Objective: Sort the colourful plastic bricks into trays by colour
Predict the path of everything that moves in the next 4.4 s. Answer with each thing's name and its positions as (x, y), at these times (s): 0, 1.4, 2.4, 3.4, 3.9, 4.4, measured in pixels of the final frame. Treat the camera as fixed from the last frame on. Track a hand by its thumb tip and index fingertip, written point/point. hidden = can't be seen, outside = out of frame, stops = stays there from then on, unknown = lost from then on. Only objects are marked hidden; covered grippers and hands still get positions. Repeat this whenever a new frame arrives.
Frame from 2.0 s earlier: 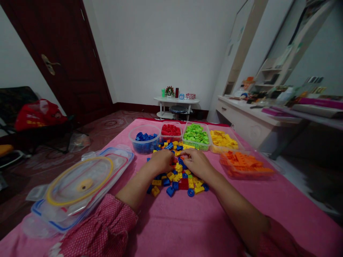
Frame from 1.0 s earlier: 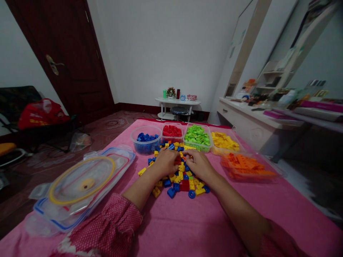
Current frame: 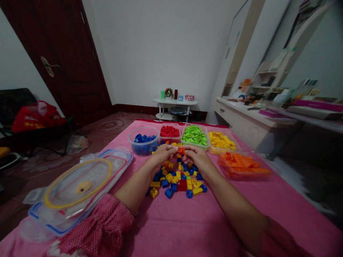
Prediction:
small orange bricks: (181, 151) (228, 140) hidden hidden hidden hidden
small orange bricks: hidden hidden hidden hidden (177, 155) (185, 155)
left hand: (181, 148)/(178, 154) (174, 146)/(175, 145) (164, 158)/(166, 158) (165, 159)/(168, 157) (177, 154)/(176, 157) (186, 154)/(183, 160)
right hand: (184, 151)/(180, 148) (230, 144)/(227, 142) (182, 166)/(178, 165) (183, 174)/(178, 170) (180, 163)/(176, 153) (181, 159)/(177, 154)

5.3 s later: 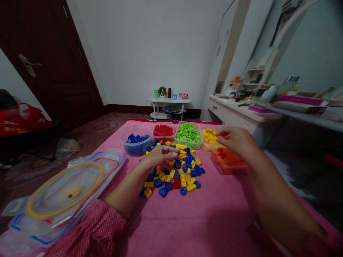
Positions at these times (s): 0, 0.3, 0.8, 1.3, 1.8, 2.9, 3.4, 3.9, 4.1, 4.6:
red plastic brick: (176, 183) (178, 184) (173, 172) (168, 162) (164, 154) (168, 151) hidden hidden hidden hidden
small red brick: hidden hidden hidden (173, 178) hidden (178, 151) hidden hidden hidden hidden
pile of blue and yellow bricks: (174, 171) (174, 171) (174, 171) (174, 171) (174, 171) (174, 171) (174, 171) (174, 171) (164, 167) (165, 169)
left hand: (178, 156)/(178, 152) (178, 188)/(178, 180) (166, 170)/(167, 172) (161, 157)/(160, 161) (161, 156)/(161, 159) (164, 145)/(169, 147) unknown
right hand: (219, 140)/(216, 136) (217, 145)/(217, 141) (181, 168)/(175, 168) (175, 170)/(172, 169) (179, 164)/(173, 165) (178, 155)/(173, 148) (182, 143)/(180, 140) (167, 170)/(160, 171) (163, 180)/(159, 179) (171, 176)/(166, 176)

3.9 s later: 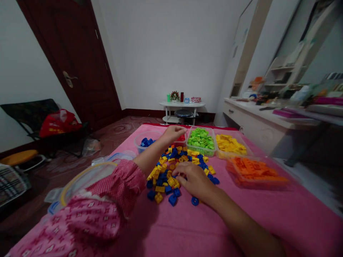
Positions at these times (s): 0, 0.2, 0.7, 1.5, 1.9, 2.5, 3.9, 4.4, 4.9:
pile of blue and yellow bricks: (174, 175) (177, 174) (177, 175) (184, 178) stops
left hand: (189, 130)/(188, 132) (188, 146)/(188, 148) (173, 155)/(176, 154) (173, 158)/(176, 156) (175, 164)/(178, 163) (175, 165)/(178, 164) (175, 164)/(177, 167) (175, 164)/(178, 166) (167, 144)/(172, 152)
right hand: (179, 177)/(172, 177) (174, 187)/(171, 185) (183, 183)/(178, 183) (202, 166)/(197, 167) (207, 166)/(203, 164) (198, 146)/(199, 144) (205, 180)/(202, 182) (201, 170)/(200, 172) (177, 151)/(172, 149)

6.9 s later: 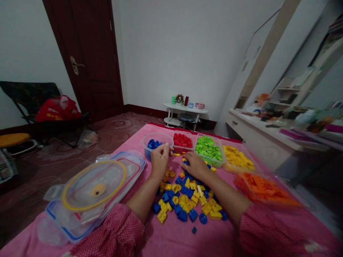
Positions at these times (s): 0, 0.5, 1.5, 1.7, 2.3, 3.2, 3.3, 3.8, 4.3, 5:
small orange bricks: hidden hidden hidden hidden hidden hidden (185, 164) (201, 154) hidden hidden
pile of blue and yellow bricks: (185, 194) (184, 195) (194, 189) (200, 189) (195, 198) (196, 198) (196, 198) (196, 198) (196, 198) (196, 202)
left hand: (169, 143)/(174, 149) (169, 144)/(175, 150) (171, 139)/(175, 146) (181, 151)/(184, 156) (179, 173)/(186, 167) (181, 176)/(182, 174) (185, 170)/(185, 165) (205, 153)/(201, 155) (183, 159)/(184, 158) (178, 164)/(179, 163)
right hand: (183, 162)/(183, 158) (173, 163)/(174, 158) (149, 221)/(153, 198) (171, 201)/(170, 197) (189, 169)/(180, 161) (194, 163)/(192, 163) (197, 160)/(195, 160) (199, 158)/(196, 155) (254, 169)/(257, 167) (178, 181)/(177, 182)

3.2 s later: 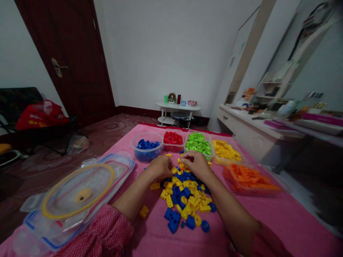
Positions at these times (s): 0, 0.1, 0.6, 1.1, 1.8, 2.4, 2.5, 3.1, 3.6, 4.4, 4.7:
small orange bricks: hidden (175, 160) (188, 149) hidden hidden hidden hidden hidden hidden hidden hidden
left hand: (171, 173)/(172, 171) (174, 166)/(174, 162) (191, 148)/(189, 150) (173, 156)/(174, 155) (168, 161)/(170, 160) (172, 157)/(174, 157) (177, 154)/(176, 156) (178, 164)/(178, 166) (175, 167)/(176, 167) (176, 151)/(180, 151) (179, 149)/(180, 152)
right hand: (183, 159)/(181, 159) (185, 155)/(184, 156) (186, 154)/(184, 151) (239, 159)/(242, 158) (167, 178)/(167, 179) (171, 175)/(171, 172) (181, 160)/(182, 160) (189, 161)/(191, 167) (190, 164)/(184, 162) (192, 169)/(188, 166) (195, 163)/(194, 161)

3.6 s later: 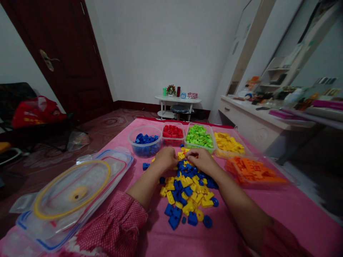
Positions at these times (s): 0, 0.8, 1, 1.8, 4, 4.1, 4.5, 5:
handful of orange bricks: hidden (175, 149) (173, 152) hidden (242, 149) (247, 159) hidden hidden
left hand: (175, 162)/(176, 162) (176, 145)/(179, 145) (179, 143)/(180, 146) (187, 154)/(186, 151) (249, 135)/(252, 140) (261, 138)/(263, 146) (215, 150)/(210, 152) (168, 150)/(168, 150)
right hand: (190, 158)/(184, 156) (192, 164)/(188, 161) (196, 157)/(194, 155) (201, 157)/(200, 156) (310, 106)/(303, 110) (310, 106)/(302, 110) (224, 128)/(221, 130) (172, 187)/(166, 178)

